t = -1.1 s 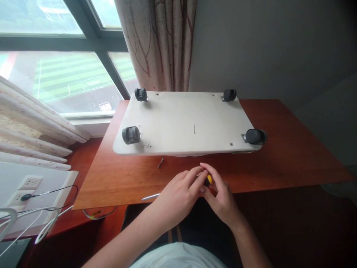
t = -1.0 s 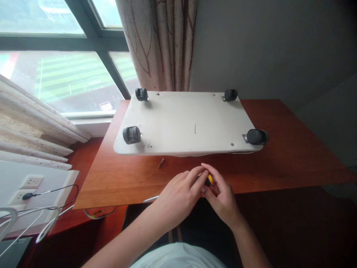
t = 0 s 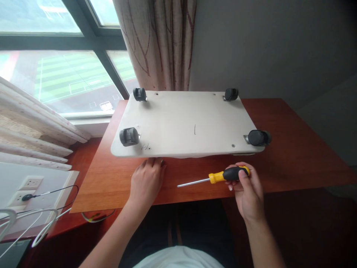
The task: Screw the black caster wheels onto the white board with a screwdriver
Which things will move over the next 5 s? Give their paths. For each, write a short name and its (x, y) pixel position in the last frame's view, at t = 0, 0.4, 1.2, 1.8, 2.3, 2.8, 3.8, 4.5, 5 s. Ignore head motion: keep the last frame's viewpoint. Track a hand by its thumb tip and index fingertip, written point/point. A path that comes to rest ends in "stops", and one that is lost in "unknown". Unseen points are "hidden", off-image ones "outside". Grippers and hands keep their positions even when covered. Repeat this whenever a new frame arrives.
yellow and black screwdriver: (215, 178) (216, 177) (183, 44) (166, 54) (160, 56) (156, 58) (148, 58) (147, 57) (150, 59)
small metal screw: (162, 163) (159, 138) (153, 90) (155, 92) stops
left hand: (162, 165)/(160, 162) (159, 170)/(165, 167) (152, 90)/(154, 87) (154, 95)/(155, 91) (149, 87)/(152, 84) (134, 80)/(135, 78) (126, 112)/(125, 108) stops
right hand: (241, 172)/(238, 167) (244, 171)/(240, 165) (195, 4)/(200, 4) (167, 22)/(172, 23) (158, 25)/(164, 24) (150, 29)/(156, 26) (133, 40)/(137, 26) (135, 35)/(135, 30) (137, 38)/(143, 33)

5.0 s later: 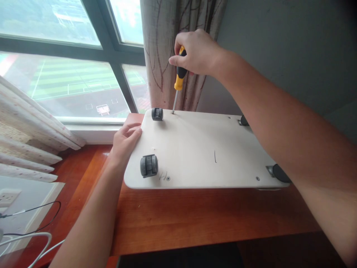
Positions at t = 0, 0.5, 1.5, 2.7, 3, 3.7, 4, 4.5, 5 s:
right hand: (172, 62)/(177, 57) (167, 58)/(176, 56) (176, 70)/(170, 60) (176, 69)/(170, 60) (171, 62)/(174, 59) (171, 62)/(181, 56) (171, 67)/(172, 57) (166, 63)/(175, 57) (175, 67)/(175, 63)

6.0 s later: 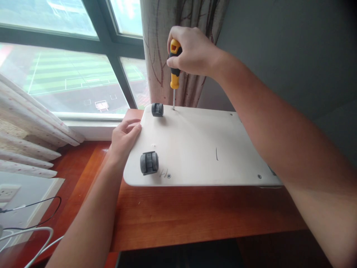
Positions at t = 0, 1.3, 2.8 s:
yellow and black screwdriver: (175, 78) (268, 197) (226, 201)
right hand: (171, 63)/(174, 52) (291, 226)/(274, 196) (237, 208)/(226, 194)

